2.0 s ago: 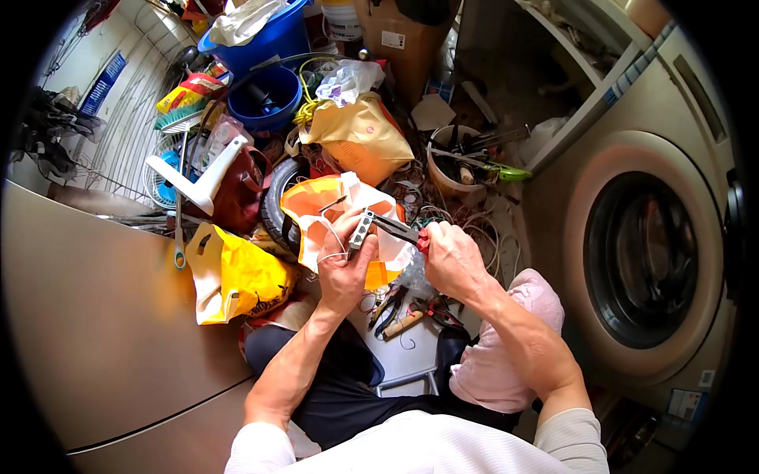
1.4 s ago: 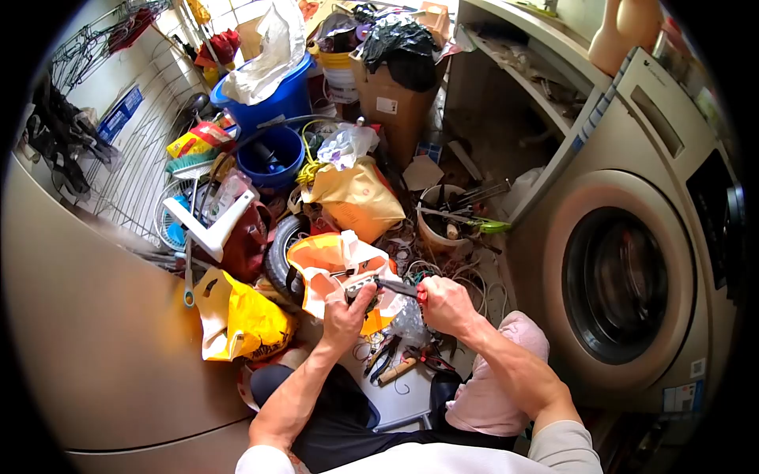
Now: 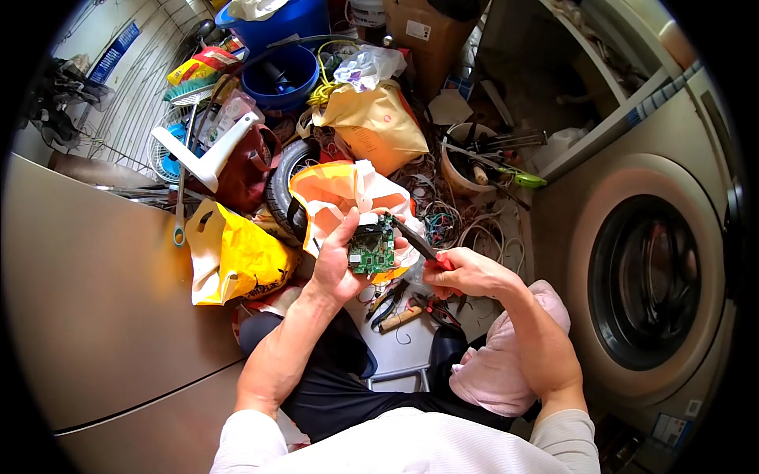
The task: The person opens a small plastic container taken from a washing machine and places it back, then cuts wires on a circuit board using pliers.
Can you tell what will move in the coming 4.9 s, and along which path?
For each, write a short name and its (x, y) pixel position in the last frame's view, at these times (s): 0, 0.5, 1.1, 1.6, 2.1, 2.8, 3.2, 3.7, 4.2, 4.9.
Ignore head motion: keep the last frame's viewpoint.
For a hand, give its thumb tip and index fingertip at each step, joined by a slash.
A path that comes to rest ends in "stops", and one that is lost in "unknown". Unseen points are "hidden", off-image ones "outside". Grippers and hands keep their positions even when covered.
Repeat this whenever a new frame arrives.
green circuit board: (371, 246) (377, 247) (387, 240) (389, 235) (382, 237) (383, 251) (378, 256) (372, 267) (360, 254) (370, 253)
red-handled pliers: (434, 255) (438, 255) (441, 240) (437, 244) (435, 246) (435, 248) (437, 246) (434, 249) (439, 243) (436, 238)
left hand: (347, 207)/(382, 209) (353, 211)/(389, 211) (384, 226)/(392, 208) (403, 239)/(398, 209) (397, 237)/(398, 211) (375, 222)/(393, 216) (368, 222)/(389, 223) (365, 233)/(383, 236) (354, 232)/(365, 219) (371, 232)/(379, 220)
right hand: (426, 279)/(436, 286) (437, 282)/(438, 281) (460, 249)/(459, 242) (456, 255)/(458, 249) (453, 255)/(455, 249) (448, 256)/(450, 250) (451, 250)/(451, 244) (447, 250)/(447, 244) (438, 248)/(439, 238) (453, 241)/(448, 220)

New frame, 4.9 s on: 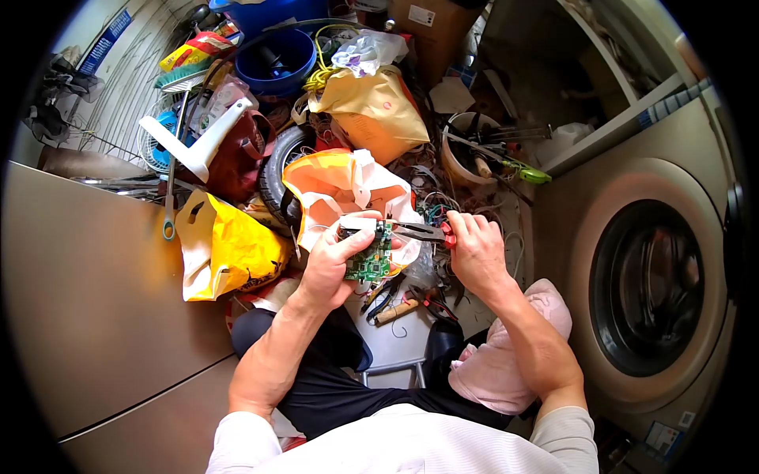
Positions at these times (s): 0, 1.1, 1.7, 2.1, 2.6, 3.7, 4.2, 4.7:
green circuit board: (369, 252) (368, 263) (368, 259) (377, 262) (379, 261) (380, 241) (379, 246) (384, 256)
red-handled pliers: (438, 235) (434, 249) (432, 250) (438, 258) (441, 261) (439, 257) (437, 263) (441, 255)
left hand: (370, 230)/(379, 216) (370, 241)/(379, 230) (375, 241)/(385, 225) (388, 249)/(399, 232) (386, 247)/(398, 229) (397, 248)/(400, 223) (396, 251)/(399, 230) (392, 242)/(399, 222)
right hand: (456, 238)/(451, 216) (449, 246)/(452, 245) (446, 251)/(447, 248) (448, 267)/(452, 266) (442, 275)/(451, 273) (450, 265)/(449, 258) (442, 276)/(449, 274) (459, 264)/(461, 259)

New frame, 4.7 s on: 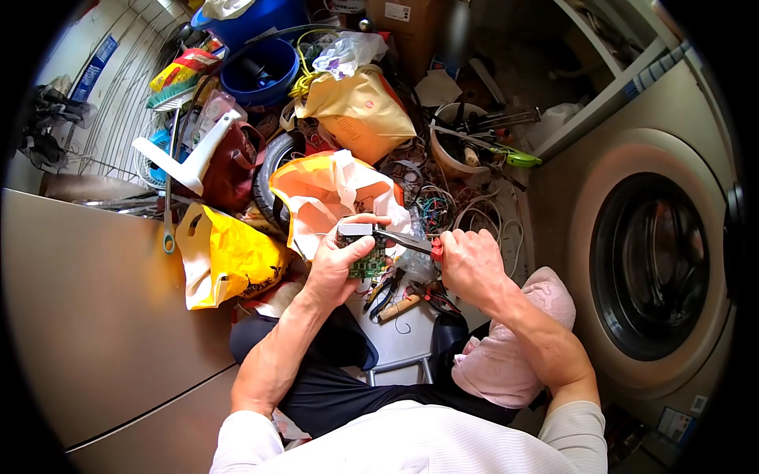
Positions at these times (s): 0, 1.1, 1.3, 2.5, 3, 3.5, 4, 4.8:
green circuit board: (365, 252) (358, 245) (362, 252) (354, 250) (349, 268) (354, 262) (358, 252) (357, 255)
red-handled pliers: (428, 248) (425, 267) (428, 272) (419, 270) (417, 287) (418, 273) (428, 274) (422, 263)
left hand: (372, 237)/(378, 217) (369, 249)/(380, 221) (372, 255)/(384, 227) (368, 253)/(375, 223) (354, 260)/(372, 231) (358, 250)/(371, 225) (372, 259)/(377, 216) (359, 245)/(373, 218)
right hand: (448, 255)/(449, 250) (426, 289)/(425, 291) (425, 292)/(431, 299) (408, 287)/(421, 296) (422, 307)/(412, 321) (412, 291)/(406, 294) (424, 294)/(422, 301) (417, 276)/(423, 274)

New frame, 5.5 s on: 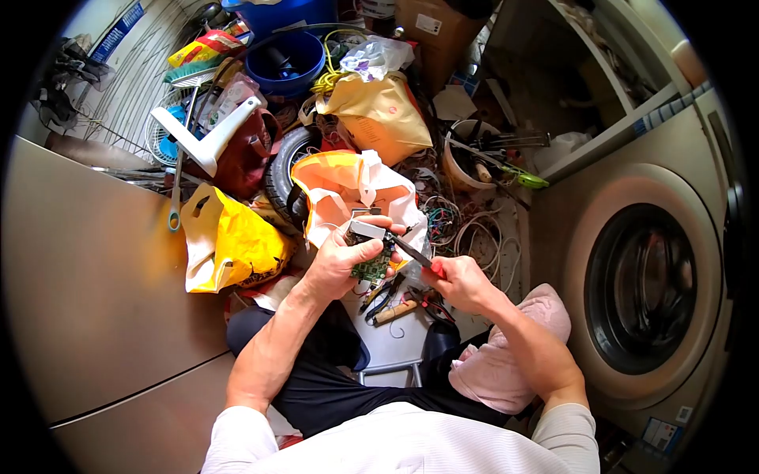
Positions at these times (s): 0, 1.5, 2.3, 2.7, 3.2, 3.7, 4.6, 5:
green circuit board: (371, 255) (393, 266) (405, 276) (406, 280) (405, 291) stops
red-handled pliers: (431, 265) (453, 235) (434, 248) (440, 249) (449, 252) (453, 246) (445, 246) (443, 245)
left hand: (379, 242)/(390, 220) (400, 247)/(410, 239) (419, 246)/(426, 253) (423, 251)/(430, 258) (417, 262)/(420, 267) (411, 249)/(424, 262) (415, 258)/(418, 260) (414, 258)/(418, 259)
right hand: (428, 271)/(434, 269) (431, 253)/(434, 251) (431, 265)/(435, 257) (434, 267)/(442, 262) (433, 273)/(431, 277) (441, 266)/(434, 269) (428, 272)/(428, 269) (426, 276)/(430, 269)

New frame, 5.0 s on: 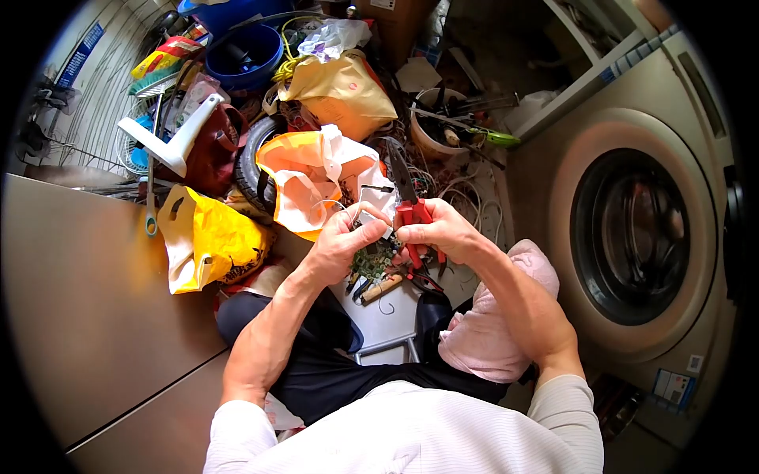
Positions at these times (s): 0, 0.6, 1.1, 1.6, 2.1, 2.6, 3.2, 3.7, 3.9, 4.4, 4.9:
green circuit board: (372, 254) (376, 246) (378, 248) (378, 251) (374, 254) (371, 254) (370, 253) (371, 254) (370, 248) (368, 223) (392, 222)
red-handled pliers: (409, 206) (413, 202) (416, 203) (416, 202) (415, 208) (413, 204) (414, 203) (410, 203) (411, 199) (426, 189) (427, 249)
left hand: (380, 222)/(385, 224) (386, 221)/(388, 221) (388, 220)/(392, 219) (388, 216)/(394, 219) (391, 224)/(396, 224) (383, 216)/(390, 224) (375, 210)/(395, 221) (382, 209)/(394, 223) (380, 206)/(395, 219) (378, 203)/(385, 202) (389, 218)/(397, 204)
right hand: (396, 240)/(400, 233) (399, 236)/(401, 227) (406, 233)/(409, 228) (409, 235)/(410, 230) (404, 240)/(407, 234) (404, 232)/(403, 229) (404, 221)/(397, 229) (399, 222)/(396, 229) (400, 216)/(400, 227) (417, 199)/(418, 212) (429, 273)/(436, 276)

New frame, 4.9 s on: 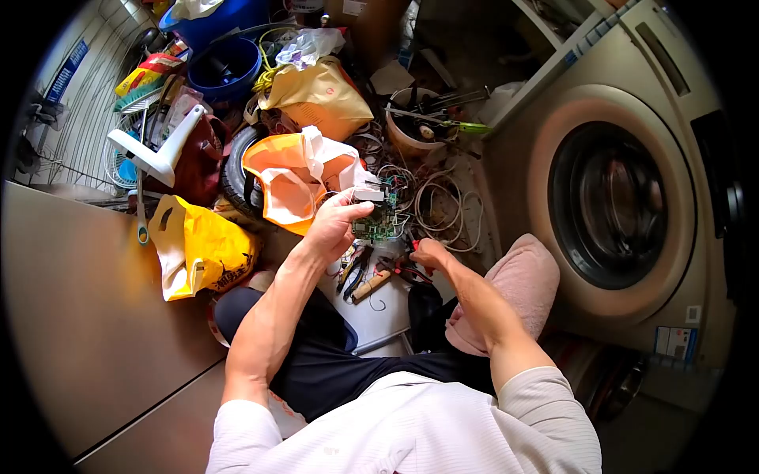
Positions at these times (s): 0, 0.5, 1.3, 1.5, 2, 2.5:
green circuit board: (376, 217) (398, 213) (350, 256) (350, 256) hidden hidden
pink towel: (510, 295) (510, 295) (510, 295) (463, 287) (484, 308) (609, 278)
left hand: (372, 205)/(379, 192) (406, 198)/(410, 188) (399, 237)/(393, 219) (374, 208)/(371, 188) (326, 164)/(331, 165) (435, 285)/(429, 326)
right hand: (417, 265)/(424, 267) (420, 199)/(417, 192) (504, 285)/(523, 253) (504, 272)/(504, 255) (520, 273)/(516, 276) (582, 328)/(565, 331)

